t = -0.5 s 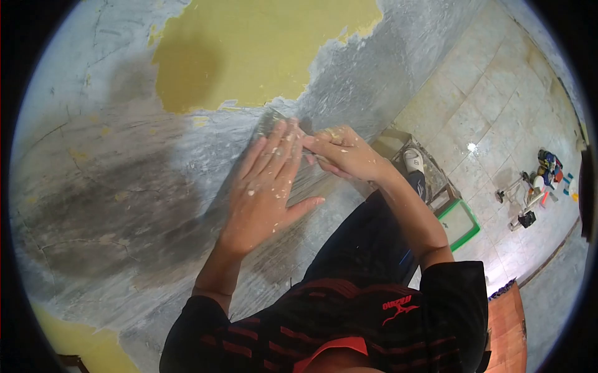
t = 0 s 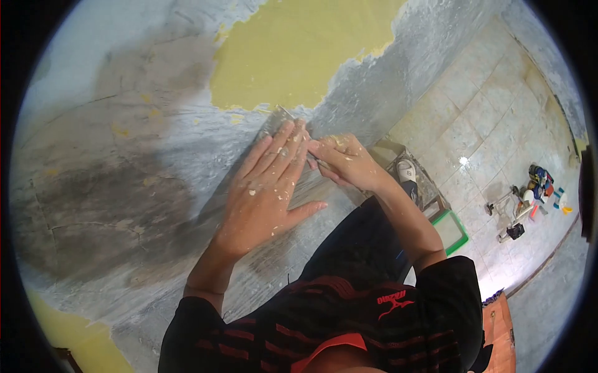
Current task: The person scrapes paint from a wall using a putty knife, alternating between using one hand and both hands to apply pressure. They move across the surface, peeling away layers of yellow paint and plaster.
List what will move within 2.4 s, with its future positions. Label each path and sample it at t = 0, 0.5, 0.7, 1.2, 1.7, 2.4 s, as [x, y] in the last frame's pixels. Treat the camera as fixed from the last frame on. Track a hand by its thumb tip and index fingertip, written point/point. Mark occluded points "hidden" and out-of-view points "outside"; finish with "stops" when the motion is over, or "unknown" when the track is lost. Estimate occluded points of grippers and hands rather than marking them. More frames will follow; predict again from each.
metal putty knife: [294, 134] [298, 134] [296, 134] [300, 135] [289, 135] [283, 140]
left hand: [323, 203]/[303, 132] [323, 201]/[305, 137] [319, 204]/[300, 136] [323, 198]/[309, 135] [315, 200]/[298, 133] [311, 209]/[291, 141]
right hand: [310, 142]/[317, 168] [311, 137]/[319, 164] [312, 142]/[319, 167] [315, 137]/[321, 162] [311, 139]/[316, 166] [299, 141]/[303, 167]

